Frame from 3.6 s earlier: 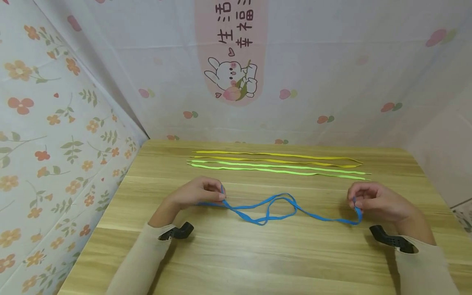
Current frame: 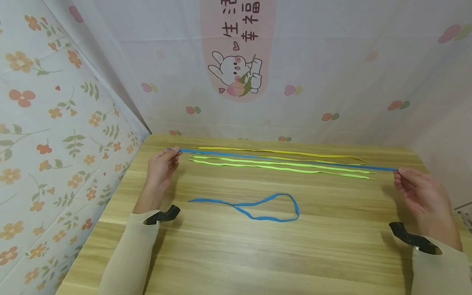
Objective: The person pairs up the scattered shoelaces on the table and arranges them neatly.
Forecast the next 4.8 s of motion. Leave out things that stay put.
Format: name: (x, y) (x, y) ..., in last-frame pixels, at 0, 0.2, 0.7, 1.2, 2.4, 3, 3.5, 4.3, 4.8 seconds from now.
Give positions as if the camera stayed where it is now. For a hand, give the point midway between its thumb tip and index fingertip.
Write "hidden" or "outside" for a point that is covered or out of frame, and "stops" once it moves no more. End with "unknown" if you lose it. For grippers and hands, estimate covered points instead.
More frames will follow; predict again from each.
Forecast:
blue shoelace: (280, 161) (282, 161) (282, 170) (280, 172) (279, 175) stops
left hand: (179, 151) (186, 154) (195, 158) (196, 157) (196, 161) (196, 166) (197, 167) (193, 166) (191, 166)
right hand: (405, 170) (402, 170) (391, 171) (385, 170) (379, 174) (377, 177) (377, 178) (379, 178) (381, 179)

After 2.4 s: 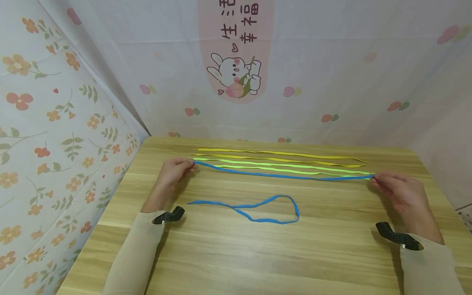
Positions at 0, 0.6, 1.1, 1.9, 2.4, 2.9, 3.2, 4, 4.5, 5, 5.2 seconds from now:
left hand: (195, 163) (195, 167) (196, 169) (192, 168) (191, 168) (191, 168) (193, 169) (200, 169) (203, 171) (205, 181) (206, 182)
right hand: (379, 175) (377, 178) (376, 179) (379, 179) (381, 180) (381, 181) (379, 177) (358, 177) (342, 178) (325, 180) (319, 183)

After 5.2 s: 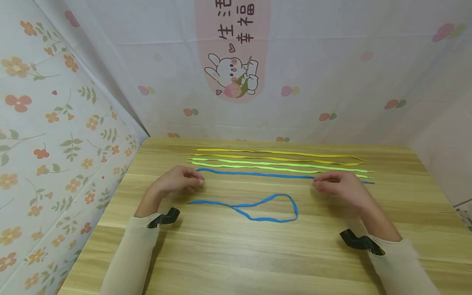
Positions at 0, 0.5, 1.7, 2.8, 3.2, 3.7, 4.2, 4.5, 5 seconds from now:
blue shoelace: (282, 220) (282, 220) (280, 222) (282, 221) (284, 222) (285, 200) (281, 196) stops
left hand: (204, 182) (208, 185) (201, 200) (200, 204) (199, 204) (198, 203) (200, 195) (199, 191) (197, 186)
right hand: (317, 182) (300, 193) (246, 209) (243, 216) (247, 216) (283, 200) (325, 180) (346, 175) (370, 177)

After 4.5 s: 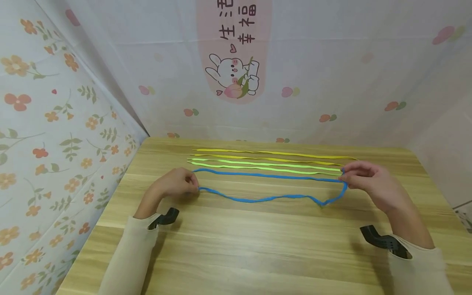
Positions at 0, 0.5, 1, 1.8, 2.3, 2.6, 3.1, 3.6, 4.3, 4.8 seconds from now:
blue shoelace: (279, 197) (281, 197) (282, 187) (281, 181) (281, 180) (281, 179) (280, 180) stops
left hand: (199, 191) (197, 186) (192, 184) (184, 179) (185, 177) (185, 174) stops
right hand: (347, 176) (371, 178) (395, 178) (397, 184) (396, 185) (395, 185) (392, 185) (390, 187) (388, 190) (383, 190)

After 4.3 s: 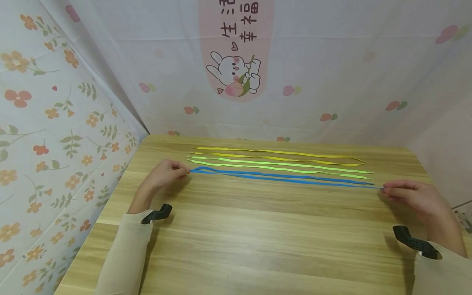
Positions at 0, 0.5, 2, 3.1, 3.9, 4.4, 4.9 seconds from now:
right hand: (387, 190) (383, 190) (382, 189) (379, 190) stops

